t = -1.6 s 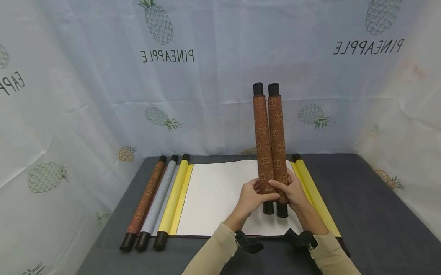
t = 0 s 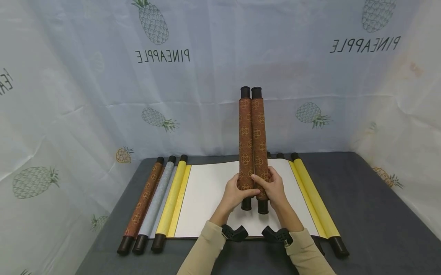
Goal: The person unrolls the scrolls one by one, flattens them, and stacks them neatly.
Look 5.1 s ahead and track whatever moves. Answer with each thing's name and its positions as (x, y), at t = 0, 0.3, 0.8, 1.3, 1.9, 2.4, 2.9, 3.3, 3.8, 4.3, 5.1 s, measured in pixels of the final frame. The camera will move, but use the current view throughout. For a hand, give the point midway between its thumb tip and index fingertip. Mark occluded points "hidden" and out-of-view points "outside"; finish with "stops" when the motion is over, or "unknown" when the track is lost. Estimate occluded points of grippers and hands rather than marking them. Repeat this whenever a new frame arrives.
left hand: (255, 182) (254, 183) (251, 179) (247, 177) (245, 174) (243, 174) (244, 173) (241, 172) (237, 170) stops
right hand: (256, 172) (256, 172) (259, 171) (261, 170) (261, 169) (259, 169) (260, 169) (262, 167) (267, 164) (275, 165) (267, 169)

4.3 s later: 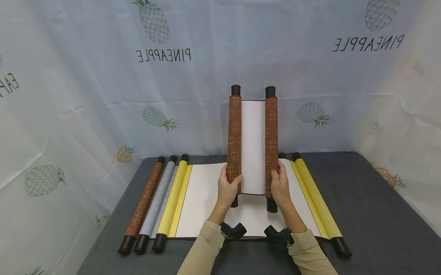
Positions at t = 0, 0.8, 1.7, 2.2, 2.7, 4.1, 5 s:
left hand: (238, 169) (239, 171) (234, 170) (230, 167) (231, 169) (229, 168) (225, 169)
right hand: (277, 165) (269, 169) (273, 167) (278, 165) (279, 165) (283, 166) (290, 167)

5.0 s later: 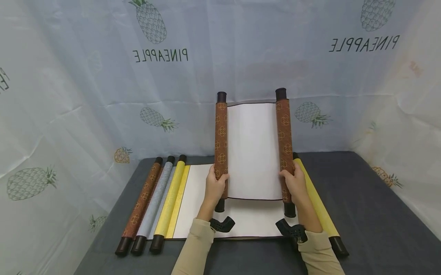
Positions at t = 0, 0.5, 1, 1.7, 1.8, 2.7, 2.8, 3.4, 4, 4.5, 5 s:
left hand: (223, 169) (227, 170) (224, 170) (220, 168) (220, 168) (214, 168) (214, 168) (217, 167) (212, 166) (210, 167) (208, 167)
right hand: (288, 167) (281, 168) (285, 168) (289, 167) (290, 167) (294, 165) (294, 166) (290, 167) (294, 168) (295, 167) (302, 166)

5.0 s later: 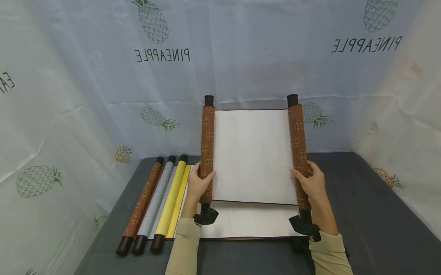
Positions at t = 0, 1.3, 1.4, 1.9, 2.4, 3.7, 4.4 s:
brown patterned scroll: (253, 157) (253, 159) (254, 159) (254, 157) (254, 159) (256, 163) (255, 165)
left hand: (209, 167) (207, 166) (206, 166) (203, 166) (200, 164) (200, 166) (195, 168)
right hand: (303, 166) (302, 169) (303, 168) (308, 165) (313, 166) (314, 169) (321, 168)

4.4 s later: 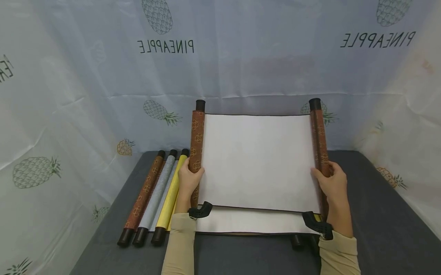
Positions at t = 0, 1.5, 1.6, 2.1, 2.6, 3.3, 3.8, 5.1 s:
left hand: (198, 163) (195, 164) (195, 164) (196, 166) (195, 168) (192, 167) (189, 164) (187, 164)
right hand: (325, 167) (328, 168) (329, 168) (327, 168) (329, 168) (330, 171) (332, 172) (341, 169)

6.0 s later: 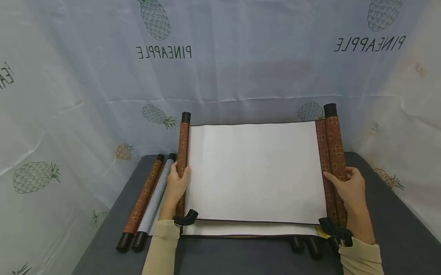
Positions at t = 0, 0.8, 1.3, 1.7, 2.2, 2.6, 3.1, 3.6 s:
brown patterned scroll: (258, 173) (259, 173) (261, 173) (260, 174) (262, 176) (263, 180) (263, 188) (262, 194)
left hand: (182, 164) (182, 169) (180, 167) (182, 169) (182, 166) (184, 168) (188, 179) (190, 183)
right hand: (339, 172) (343, 171) (351, 171) (348, 172) (353, 169) (349, 172) (343, 180) (340, 187)

